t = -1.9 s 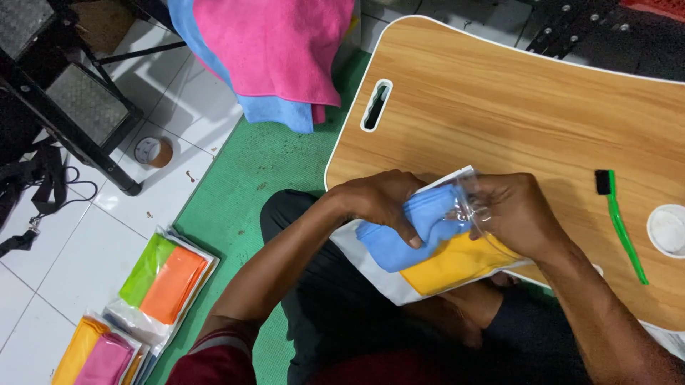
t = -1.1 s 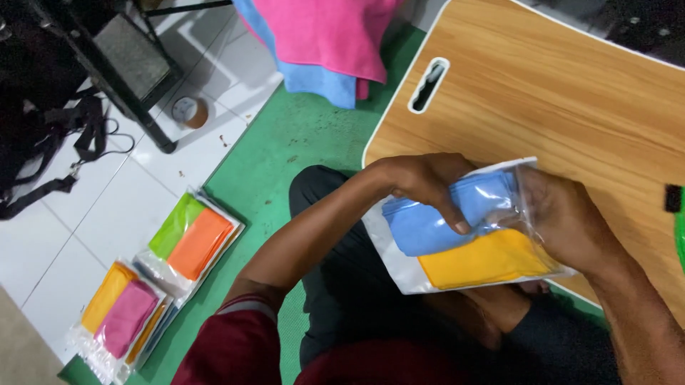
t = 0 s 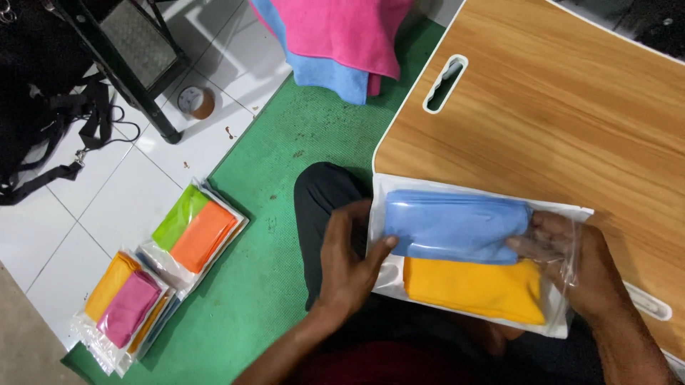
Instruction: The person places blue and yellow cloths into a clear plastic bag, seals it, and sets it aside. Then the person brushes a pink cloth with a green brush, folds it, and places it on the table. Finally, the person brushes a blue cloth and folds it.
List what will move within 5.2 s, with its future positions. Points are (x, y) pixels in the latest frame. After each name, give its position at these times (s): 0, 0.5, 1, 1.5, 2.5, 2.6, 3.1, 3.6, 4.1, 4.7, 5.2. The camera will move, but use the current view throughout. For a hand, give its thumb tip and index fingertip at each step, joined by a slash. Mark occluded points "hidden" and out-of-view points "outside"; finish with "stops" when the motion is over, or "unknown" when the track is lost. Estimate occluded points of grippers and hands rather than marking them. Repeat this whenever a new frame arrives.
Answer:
clear plastic zip bag: (478, 253) (480, 252) (500, 247) (490, 251) (493, 251) (490, 251) (493, 242) (484, 248) (487, 251) (485, 252) (495, 221)
folded blue cloth: (456, 227) (469, 225) (494, 213) (489, 216) (496, 221) (494, 217) (494, 211) (482, 216) (484, 212) (480, 221) (476, 208)
folded yellow cloth: (473, 288) (477, 289) (482, 281) (471, 277) (479, 280) (479, 278) (480, 272) (453, 273) (452, 269) (467, 279) (503, 266)
left hand: (392, 236)/(371, 207) (400, 246)/(391, 229) (412, 216)/(394, 231) (424, 211)/(387, 221) (433, 223)/(435, 214) (435, 217)/(429, 215) (431, 218)/(432, 203) (424, 222)/(427, 205) (420, 207)/(416, 214) (414, 241)/(416, 232) (419, 249)/(425, 239)
right hand: (512, 253)/(510, 224) (521, 249)/(525, 216) (539, 239)/(560, 260) (527, 257)/(560, 282) (554, 241)/(548, 257) (535, 252)/(542, 260) (543, 294)/(556, 264) (516, 287)/(529, 292) (527, 243)/(537, 266) (562, 305)/(551, 263) (592, 256)/(586, 250)

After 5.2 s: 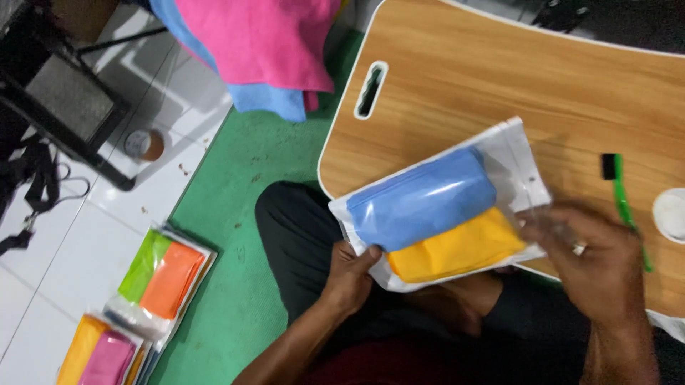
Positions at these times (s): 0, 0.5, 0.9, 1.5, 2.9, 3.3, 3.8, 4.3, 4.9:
clear plastic zip bag: (441, 209) (613, 93) (545, 156) (481, 174) (462, 182) (483, 162) (469, 169) (451, 178) (449, 180)
folded blue cloth: (422, 200) (557, 76) (469, 157) (460, 151) (442, 160) (487, 124) (485, 146) (469, 154) (468, 155)
folded yellow cloth: (456, 249) (597, 179) (541, 215) (452, 205) (430, 216) (447, 155) (430, 163) (413, 164) (411, 158)
left hand: (379, 249)/(384, 238) (432, 208)/(330, 142) (480, 143)/(483, 92) (492, 140)/(501, 105) (485, 159)/(501, 113) (487, 218)/(492, 191) (463, 256)/(480, 225) (438, 248)/(467, 228) (426, 248)/(449, 229)
right hand: (527, 225)/(522, 220) (670, 121)/(620, 141) (678, 64)/(678, 84) (530, 197)/(520, 204) (480, 235)/(501, 226) (495, 217)/(507, 221) (472, 248)/(474, 231) (423, 213)/(436, 189) (403, 190)/(419, 165)

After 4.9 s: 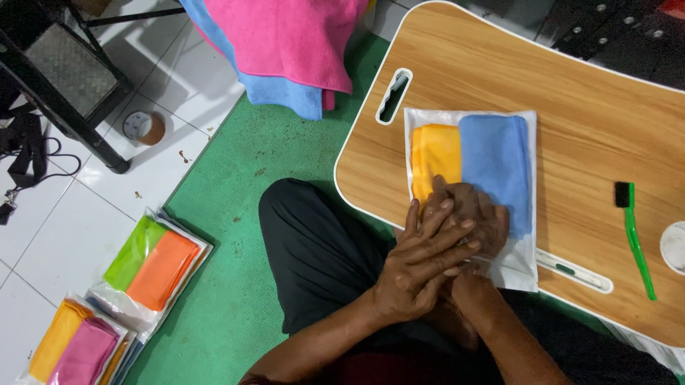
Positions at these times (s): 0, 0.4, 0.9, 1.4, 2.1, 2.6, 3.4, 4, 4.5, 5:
folded blue cloth: (496, 174) (495, 172) (489, 166) (482, 172) (489, 166) (497, 164) (499, 160) (498, 174) stops
left hand: (450, 264)/(474, 246) (451, 264)/(482, 250) (445, 261)/(477, 246) (451, 276)/(482, 265) (421, 271)/(381, 235) (423, 251)/(425, 257) (409, 295)/(402, 293) (431, 150)/(443, 118) (454, 157)/(445, 118) (444, 153)/(457, 114)
right hand: (420, 201)/(439, 178) (439, 194)/(433, 180) (425, 207)/(424, 187) (408, 239)/(405, 186) (412, 210)/(419, 164) (407, 210)/(469, 166) (440, 195)/(466, 161) (439, 228)/(476, 191) (429, 249)/(446, 201) (424, 222)/(434, 199)

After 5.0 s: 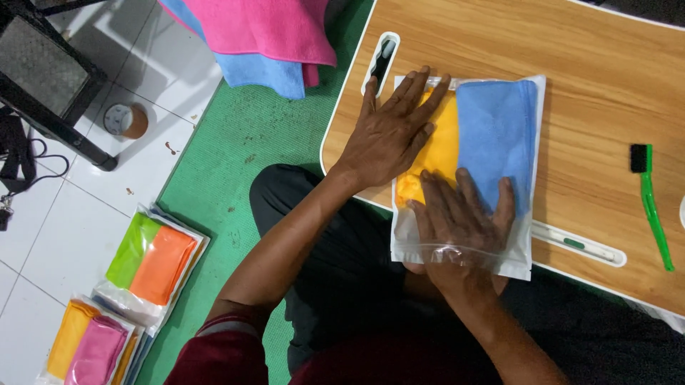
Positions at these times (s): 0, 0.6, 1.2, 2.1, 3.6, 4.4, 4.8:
clear plastic zip bag: (467, 176) (468, 174) (466, 176) (467, 166) (461, 157) (469, 154) (469, 153)
folded blue cloth: (496, 148) (495, 148) (496, 150) (495, 126) (489, 116) stops
left hand: (434, 125)/(447, 80) (435, 124)/(449, 86) (434, 125)/(448, 86) (442, 140)/(450, 95) (431, 134)/(441, 95) (431, 136)/(447, 97) (428, 132)/(441, 94)
right hand: (415, 202)/(425, 177) (413, 214)/(405, 188) (417, 264)/(404, 205) (445, 184)/(445, 132) (442, 173)/(467, 97) (450, 158)/(451, 91) (453, 192)/(480, 142)

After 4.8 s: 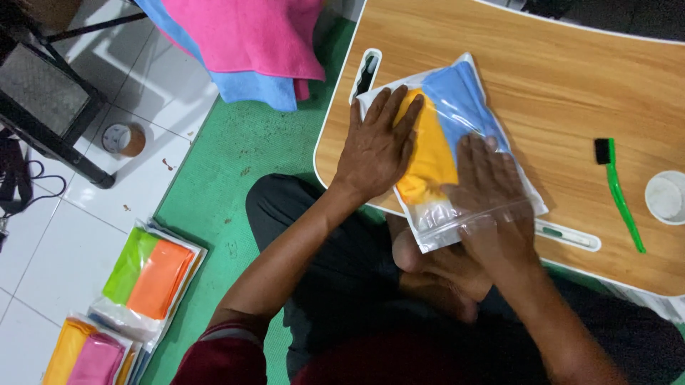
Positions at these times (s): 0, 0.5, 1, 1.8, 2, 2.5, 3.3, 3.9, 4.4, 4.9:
clear plastic zip bag: (449, 153) (454, 152) (453, 151) (444, 151) (442, 154) (447, 153) (439, 149) (433, 148) (437, 152) (438, 145)
folded blue cloth: (467, 118) (475, 117) (475, 118) (461, 115) (461, 117) (462, 119) (449, 117) (442, 120) (444, 121) (434, 110)
folded yellow cloth: (424, 152) (427, 154) (423, 155) (410, 159) (405, 161) (405, 161) (386, 151) (381, 154) (387, 156) (397, 165)
left hand: (411, 136)/(422, 101) (417, 125)/(445, 87) (411, 128)/(454, 100) (417, 110)/(437, 94) (428, 105)/(443, 75) (429, 96)/(443, 70) (420, 79)/(415, 84) (448, 52)/(419, 75) (444, 60)/(424, 70) (405, 41)/(399, 59)
right hand: (437, 189)/(459, 142) (440, 200)/(463, 154) (438, 191)/(452, 154) (403, 193)/(430, 134) (407, 213)/(410, 149) (421, 223)/(400, 196) (397, 207)/(386, 153) (394, 210)/(373, 146) (398, 221)/(373, 171) (457, 229)/(429, 196)

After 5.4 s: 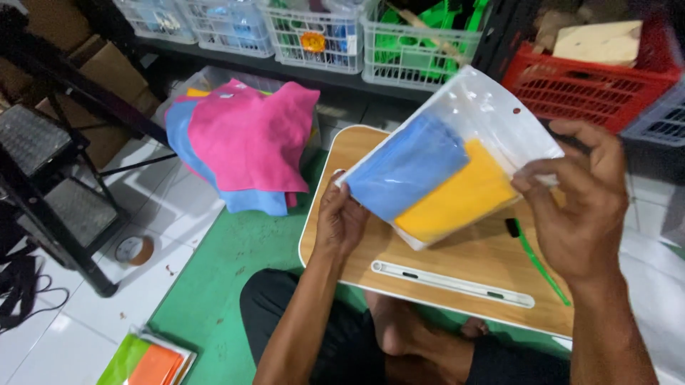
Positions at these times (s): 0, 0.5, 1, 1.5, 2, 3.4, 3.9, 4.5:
clear plastic zip bag: (449, 160) (458, 172) (480, 119) (481, 83) (478, 81) (454, 95) (453, 98) (454, 101)
folded blue cloth: (407, 166) (428, 192) (433, 146) (436, 112) (436, 104) (414, 112) (413, 116) (414, 119)
folded yellow cloth: (458, 196) (492, 190) (502, 147) (496, 107) (489, 104) (455, 123) (452, 126) (451, 129)
left hand: (346, 184)/(343, 173) (417, 191)/(417, 160) (426, 93)/(421, 79) (428, 46)/(427, 52) (427, 44)/(430, 43) (424, 52)/(420, 60) (423, 54)/(417, 62) (429, 58)/(423, 69)
right hand: (522, 173)/(524, 173) (508, 146)/(504, 145) (504, 130)/(534, 85) (514, 96)/(536, 51) (557, 55)/(555, 41) (522, 96)/(531, 89) (520, 98)/(520, 95) (507, 101)/(511, 93)

